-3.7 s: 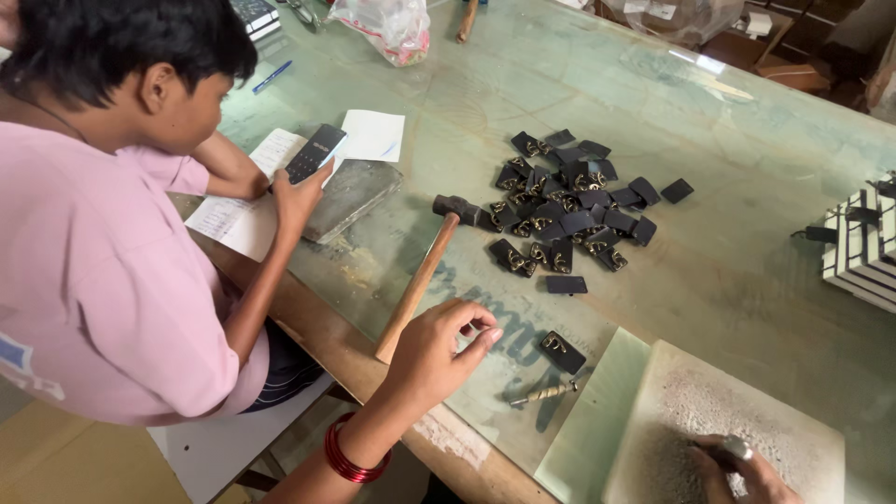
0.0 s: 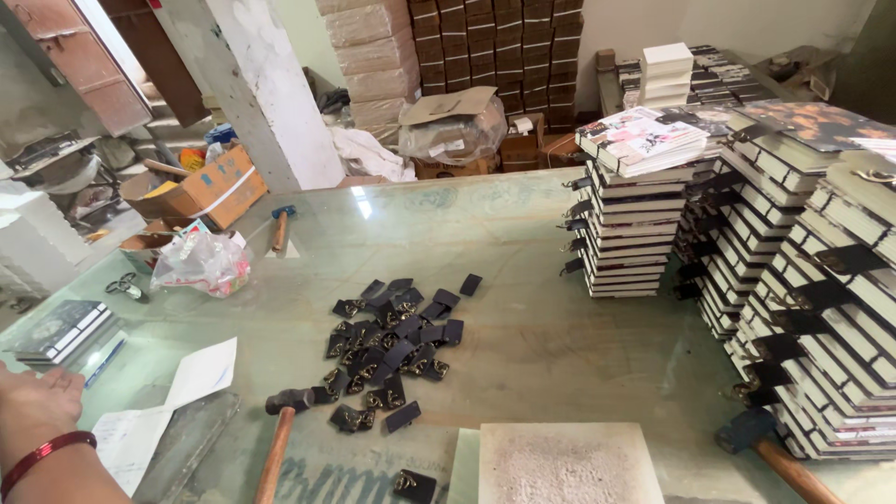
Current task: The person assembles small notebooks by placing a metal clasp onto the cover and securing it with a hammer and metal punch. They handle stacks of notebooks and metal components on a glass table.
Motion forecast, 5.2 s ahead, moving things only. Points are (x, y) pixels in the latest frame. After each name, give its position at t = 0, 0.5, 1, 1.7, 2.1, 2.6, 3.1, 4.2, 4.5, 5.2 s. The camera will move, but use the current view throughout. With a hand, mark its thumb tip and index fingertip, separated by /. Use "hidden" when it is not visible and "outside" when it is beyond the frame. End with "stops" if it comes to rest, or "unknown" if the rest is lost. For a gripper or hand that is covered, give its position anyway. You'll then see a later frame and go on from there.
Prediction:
black leather tab with metal clasp: (414, 486) (414, 486) (414, 486) (429, 484) (434, 484) outside outside outside stops
metal punch: hidden hidden hidden (692, 398) (672, 413) (682, 423) stops
dark clock-print notebook: (59, 328) (59, 328) (59, 328) (59, 328) (59, 328) (59, 328) (59, 328) (405, 441) (400, 437) (496, 465)
left hand: outside/(30, 360) outside/(5, 341) outside/(49, 350) (418, 491)/(428, 465) outside/(459, 475) outside outside (359, 466)/(334, 429) (362, 463)/(326, 424) outside

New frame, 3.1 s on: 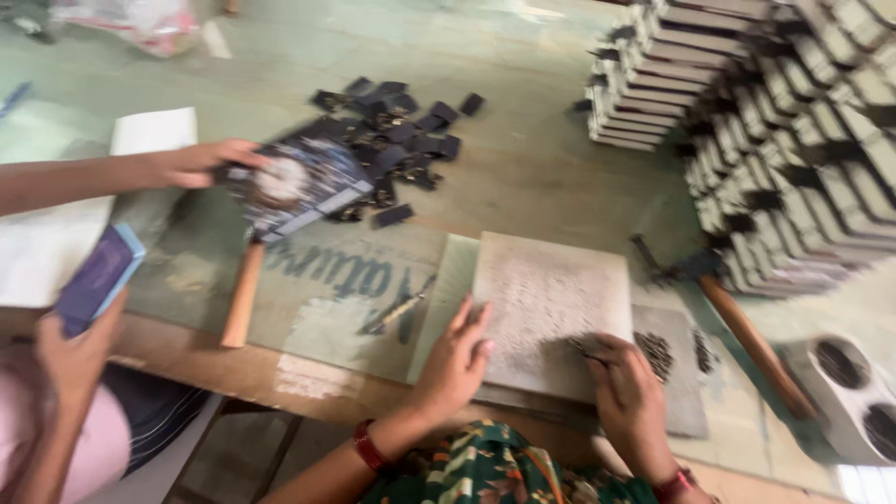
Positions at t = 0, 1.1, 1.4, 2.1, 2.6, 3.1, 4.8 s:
black leather tab with metal clasp: (588, 350) (548, 362) stops
dark clock-print notebook: (297, 182) (366, 246) (364, 243) (484, 264) (548, 295) (545, 299) (508, 244)
left hand: (490, 341)/(488, 302) (341, 255)/(312, 221) (342, 254)/(301, 215) (452, 321)/(457, 311) (480, 301)/(468, 269) (477, 307)/(466, 278) unknown
right hand: (597, 363)/(601, 355) (446, 306)/(443, 292) (405, 259)/(410, 245) (547, 251)/(529, 230) (605, 281)/(608, 243) (600, 358)/(595, 254) outside

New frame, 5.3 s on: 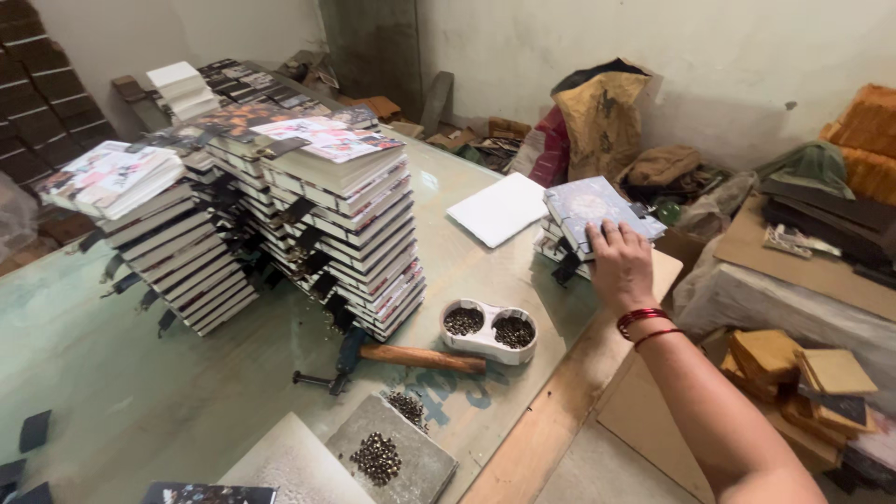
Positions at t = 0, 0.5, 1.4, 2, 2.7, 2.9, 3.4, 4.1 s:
dark clock-print notebook: (210, 494) outside outside outside outside stops
dark clock-print notebook with clasp: (602, 213) (390, 299) outside (317, 463) (544, 203) (527, 222) stops
pink butterfly collage notebook: (126, 175) (126, 175) (126, 175) (126, 175) (126, 175) (126, 175) (117, 169) (209, 346)
right hand: (590, 258)/(592, 221) (575, 219)/(555, 214) (383, 324)/(367, 337) (517, 282)/(497, 293) (556, 229)/(567, 208) (517, 244)/(521, 220) (493, 260)/(496, 241) (386, 169)/(388, 128)

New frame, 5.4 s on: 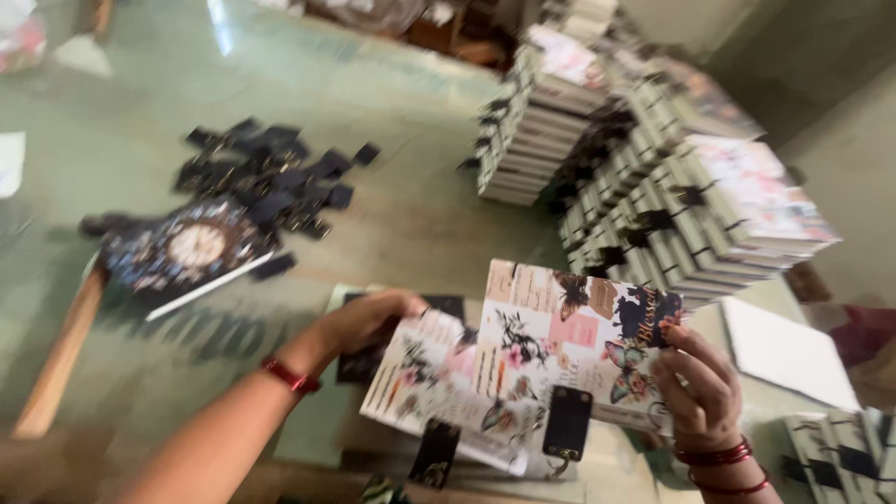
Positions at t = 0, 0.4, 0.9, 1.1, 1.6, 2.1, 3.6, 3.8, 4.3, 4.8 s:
dark clock-print notebook: (378, 343) (378, 343) (378, 343) (378, 343) (378, 343) (378, 343) (424, 336) (433, 307) stops
pink butterfly collage notebook: (451, 392) (461, 387) (477, 397) (499, 339) (523, 81) (589, 43) hidden hidden hidden hidden
pink butterfly collage notebook: (577, 346) (561, 319) (567, 325) (770, 167) (770, 177) (779, 173) hidden hidden hidden hidden
left hand: (414, 307)/(428, 320) (417, 299)/(433, 305) (436, 300)/(445, 315) (432, 269)/(453, 292) (454, 83)/(459, 111) (570, 18)/(568, 61) (376, 326)/(381, 287) (389, 329)/(391, 300) (371, 264)/(404, 252) (390, 345)/(380, 297)
right hand: (653, 364)/(658, 367) (603, 371)/(632, 355) (643, 359)/(653, 350) (807, 261)/(813, 240) (799, 236)/(796, 205) (778, 344)/(801, 313) (469, 279)/(468, 267) (490, 253)/(485, 246) (477, 357)/(458, 334) (470, 388)/(456, 355)

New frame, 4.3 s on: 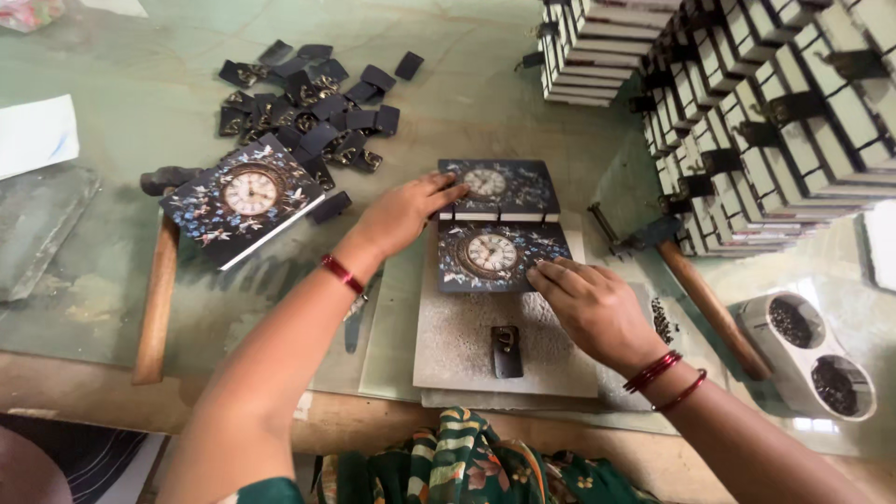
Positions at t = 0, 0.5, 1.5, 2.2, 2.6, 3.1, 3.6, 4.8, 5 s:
black leather tab with metal clasp: (507, 351) (507, 351) (507, 351) (507, 351) (507, 351) (507, 351) (507, 351) (492, 384) (498, 409)
dark clock-print notebook: (500, 228) (499, 232) (489, 273) (492, 259) (493, 241) (493, 232) stops
left hand: (429, 192)/(463, 175) (458, 280)/(443, 229) (438, 310)/(423, 262) (470, 368)/(468, 321) (448, 340)/(470, 305) (454, 331)/(470, 296) (451, 331)/(468, 300) (484, 354)/(477, 296) (482, 348)/(479, 297)
right hand: (555, 288)/(532, 265) (547, 319)/(530, 286) (536, 371)/(524, 335) (559, 351)/(527, 328) (556, 329)/(532, 308) (554, 321)/(533, 296) (552, 336)/(535, 304) (530, 428)/(521, 376) (519, 429)/(524, 400)

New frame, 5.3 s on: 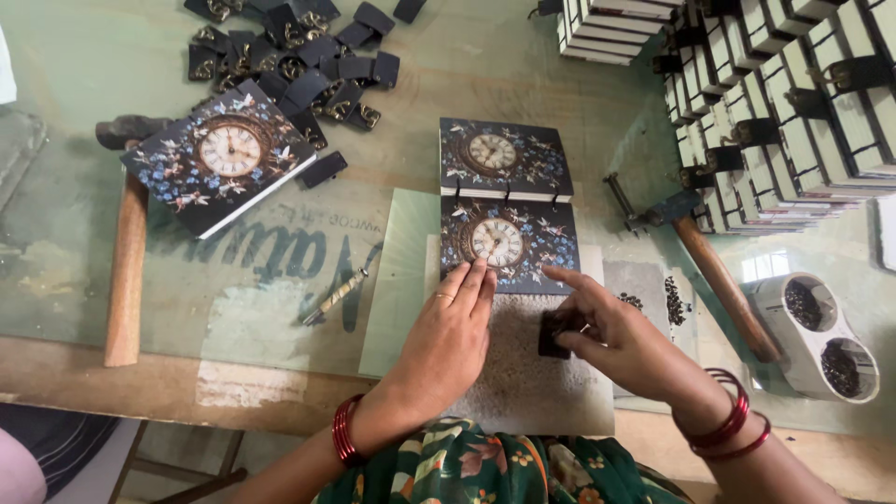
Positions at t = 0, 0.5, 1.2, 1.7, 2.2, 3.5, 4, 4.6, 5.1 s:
black leather tab with metal clasp: (559, 333) (519, 306) (508, 303) (510, 304) (506, 306) (510, 309) stops
left hand: (486, 322)/(487, 273) (487, 329)/(483, 277) (499, 349)/(486, 271) (501, 348)/(488, 272) (503, 350)/(487, 270) (517, 346)/(488, 263) (520, 346)/(489, 263) stops
right hand: (566, 341)/(552, 295) (527, 296)/(518, 281) (520, 288)/(521, 275) (524, 324)/(521, 289) (513, 329)/(511, 288) (522, 331)/(515, 291) (525, 328)/(516, 287) (537, 320)/(559, 255) (505, 344)/(541, 262)

